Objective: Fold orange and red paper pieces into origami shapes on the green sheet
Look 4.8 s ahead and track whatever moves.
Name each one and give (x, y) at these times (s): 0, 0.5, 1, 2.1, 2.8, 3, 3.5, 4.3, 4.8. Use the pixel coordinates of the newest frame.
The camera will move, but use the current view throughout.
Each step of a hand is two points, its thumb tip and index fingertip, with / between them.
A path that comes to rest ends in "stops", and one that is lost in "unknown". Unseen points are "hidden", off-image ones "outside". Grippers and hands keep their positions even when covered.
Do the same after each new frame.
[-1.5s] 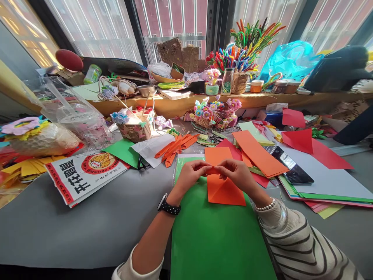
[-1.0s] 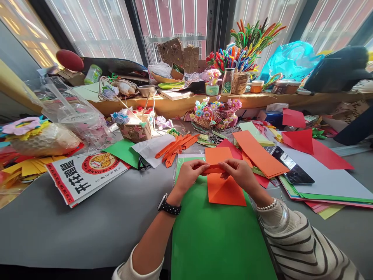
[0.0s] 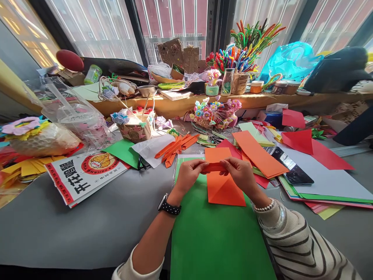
right hand: (221, 161)/(218, 166) (218, 164)/(216, 167) (222, 161)/(221, 164) (229, 155)/(226, 163) (219, 165)/(216, 163) (220, 165)/(215, 161) (220, 168)/(214, 163) stops

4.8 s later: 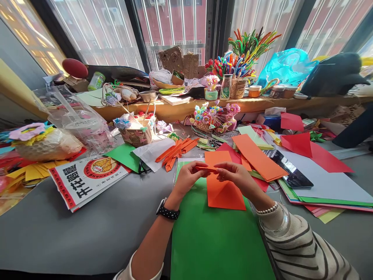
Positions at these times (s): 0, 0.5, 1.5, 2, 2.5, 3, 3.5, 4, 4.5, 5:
small folded orange paper strip: (209, 169) (210, 169) (212, 172) (212, 175) (212, 173) (211, 171) (208, 168) (208, 169) (207, 167) (202, 166)
right hand: (218, 170)/(214, 168) (216, 171)/(212, 174) (217, 170)/(218, 169) (217, 175)/(213, 171) (218, 173)/(214, 168) (216, 171)/(216, 170) (214, 173)/(214, 173) (212, 176)/(213, 178) (212, 176)/(213, 181) (214, 175)/(217, 186)

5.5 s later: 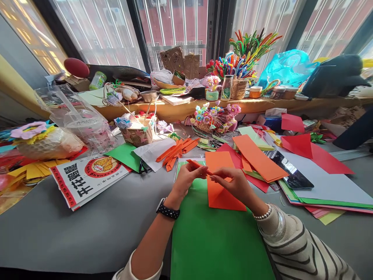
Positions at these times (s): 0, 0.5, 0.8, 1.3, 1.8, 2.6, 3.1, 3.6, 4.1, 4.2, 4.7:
small folded orange paper strip: (201, 168) (208, 167) (208, 166) (209, 164) (209, 164) (209, 164) (212, 166) (212, 166) (211, 169) (211, 169) (211, 172)
left hand: (209, 169)/(206, 171) (201, 162)/(200, 161) (199, 160)/(200, 159) (202, 164)/(197, 160) (200, 166)/(202, 167) (201, 166)/(198, 161) (203, 167)/(201, 164) (204, 167)/(202, 168) (205, 165)/(205, 168) (206, 167)/(206, 169) (207, 169)/(209, 171)
right hand: (212, 178)/(211, 178) (217, 172)/(215, 176) (217, 170)/(216, 174) (219, 169)/(218, 171) (224, 168)/(219, 167) (225, 167)/(221, 167) (222, 168)/(220, 170) (222, 167)/(221, 170) (220, 171)/(220, 173) (219, 172)/(218, 172) (218, 174)/(216, 176)

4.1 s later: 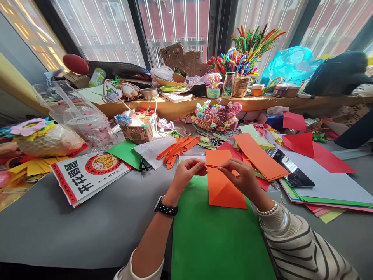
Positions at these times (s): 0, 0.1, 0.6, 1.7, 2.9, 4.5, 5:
small folded orange paper strip: (212, 166) (212, 166) (211, 170) (211, 168) (196, 159) (173, 153) (173, 153)
right hand: (221, 169)/(220, 171) (220, 170)/(219, 170) (219, 172)/(217, 174) (217, 170)/(222, 175) (216, 170)/(216, 179) (216, 171)/(218, 180) (216, 171)/(219, 182)

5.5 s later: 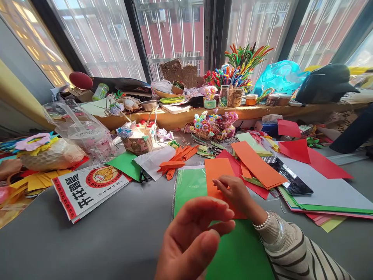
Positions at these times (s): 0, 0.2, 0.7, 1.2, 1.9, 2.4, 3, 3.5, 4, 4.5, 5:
creased orange paper sheet: (220, 189) (220, 189) (225, 189) (211, 182) (233, 164) (215, 170) (209, 173) (213, 181) (218, 184) stops
left hand: (213, 232)/(214, 202) (217, 204)/(211, 199) (211, 214)/(222, 208) (189, 164)/(188, 156) (211, 181)/(212, 185) (198, 164)/(206, 171) (200, 168)/(203, 169) (205, 173)/(208, 170) (210, 178)/(213, 172) (208, 175)/(211, 173) (205, 172)/(209, 171)
right hand: (215, 180)/(219, 191) (221, 174)/(220, 182) (227, 168)/(224, 175) (223, 189)/(213, 189) (241, 161)/(236, 157) (231, 177)/(216, 160) (225, 181)/(212, 163) (220, 176)/(217, 160) (218, 176)/(217, 170) stops

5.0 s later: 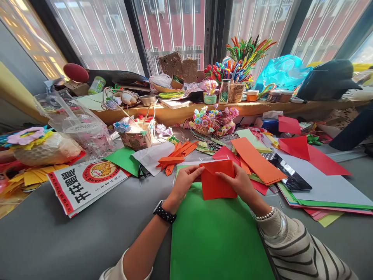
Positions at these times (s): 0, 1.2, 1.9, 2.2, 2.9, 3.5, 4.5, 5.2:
creased orange paper sheet: (218, 179) (218, 179) (221, 183) (218, 196) (220, 205) (218, 207) (212, 206) (211, 203)
left hand: (205, 168)/(208, 167) (204, 168)/(206, 166) (206, 175)/(207, 175) (207, 179)/(207, 181) (211, 185)/(210, 188) (211, 182)/(209, 186) stops
right hand: (218, 172)/(219, 166) (225, 165)/(222, 168) (227, 164)/(226, 168) (218, 173)/(220, 179) (217, 173)/(218, 181) (216, 179)/(217, 184) (216, 183)/(216, 188) (218, 176)/(219, 180)

